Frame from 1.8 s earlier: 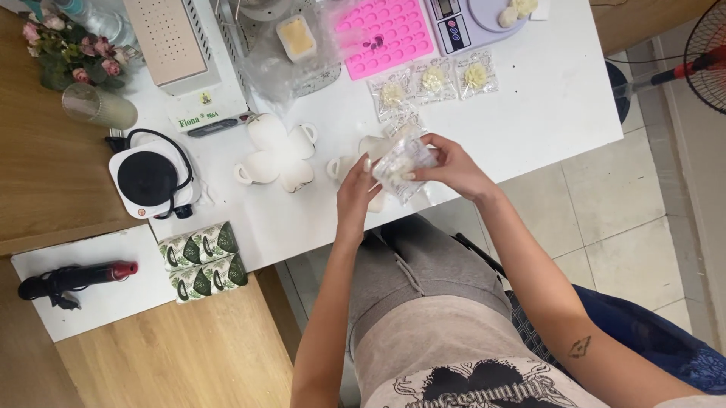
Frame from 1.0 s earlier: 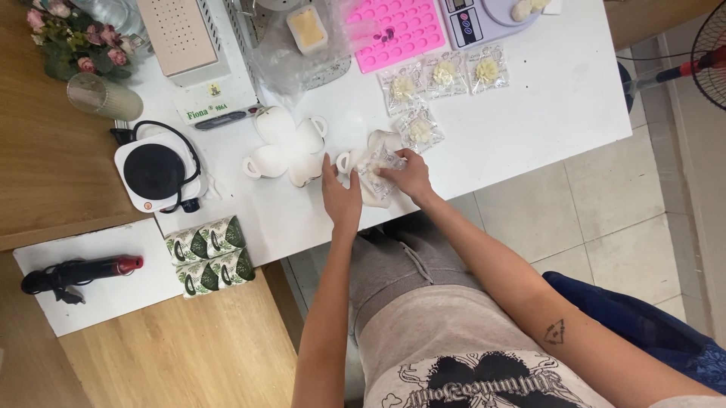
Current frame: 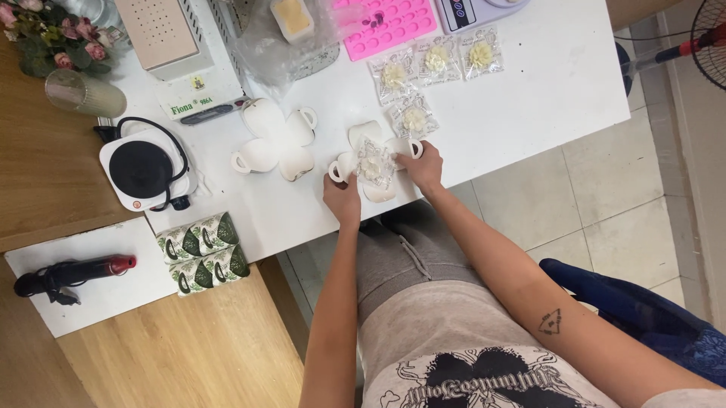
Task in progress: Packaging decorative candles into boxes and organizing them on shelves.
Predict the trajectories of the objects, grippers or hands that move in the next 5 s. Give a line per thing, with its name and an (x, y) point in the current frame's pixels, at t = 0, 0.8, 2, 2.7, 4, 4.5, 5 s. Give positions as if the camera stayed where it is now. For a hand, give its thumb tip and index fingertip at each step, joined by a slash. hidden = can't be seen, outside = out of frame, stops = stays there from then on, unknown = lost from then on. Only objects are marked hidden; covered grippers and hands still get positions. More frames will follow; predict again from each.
left hand: (354, 173)/(342, 171) (381, 174)/(352, 146) (366, 182)/(360, 157) (370, 173)/(374, 157) (352, 161)/(351, 145) (373, 190)/(353, 177) (371, 180)/(360, 161)
right hand: (396, 157)/(411, 149) (385, 174)/(382, 149) (386, 167)/(383, 160) (394, 163)/(389, 153) (402, 158)/(388, 141) (389, 167)/(385, 161) (388, 167)/(385, 159)

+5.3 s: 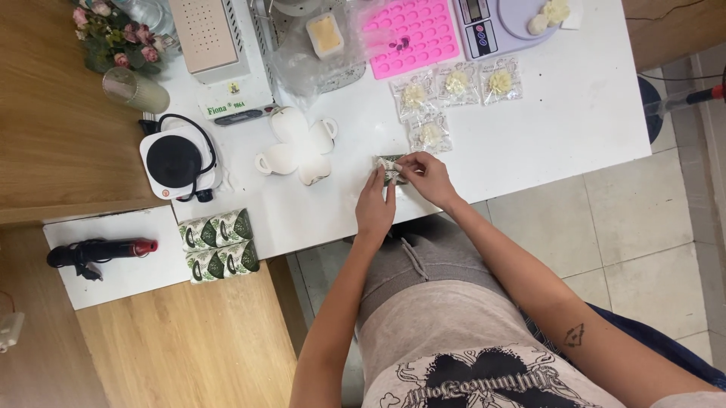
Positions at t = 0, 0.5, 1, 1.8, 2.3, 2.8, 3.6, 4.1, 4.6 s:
green and white leaf-print gift box: (391, 170) (397, 177) (393, 176) (248, 286) (194, 299) (181, 285) (199, 296) stops
left hand: (391, 183)/(380, 163) (388, 179)/(399, 170) (383, 182)/(395, 173) (245, 308)/(242, 305) (186, 312)/(182, 310) (175, 295)/(170, 305) (283, 227)/(279, 234) (286, 224)/(282, 229) (298, 227)/(294, 231)
right hand: (402, 168)/(403, 162) (408, 175)/(411, 174) (407, 171)/(408, 176) (372, 201)/(377, 210) (317, 224)/(325, 229) (332, 205)/(338, 210) (319, 137)/(330, 136) (306, 124)/(302, 111) (316, 127)/(313, 109)

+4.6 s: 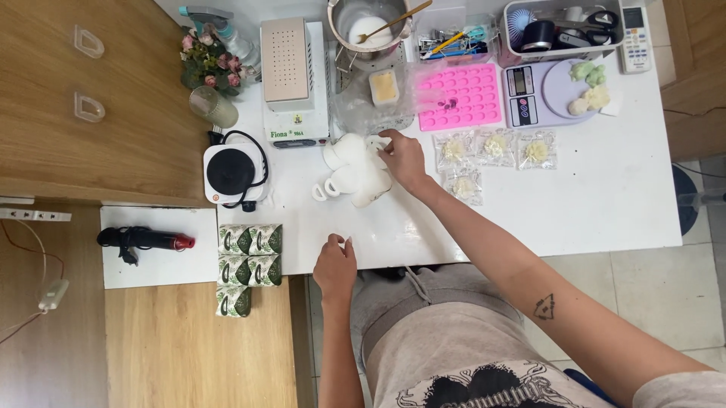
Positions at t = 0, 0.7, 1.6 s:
unfolded petal-shaped gift box: (360, 170) (353, 163) (421, 230)
flower candle in clear bag: (463, 186) (463, 186) (479, 179)
left hand: (348, 241)/(342, 244) (340, 236)/(312, 231) (401, 229)/(395, 226)
right hand: (381, 152)/(381, 136) (392, 150)/(391, 142) (479, 188)/(505, 176)

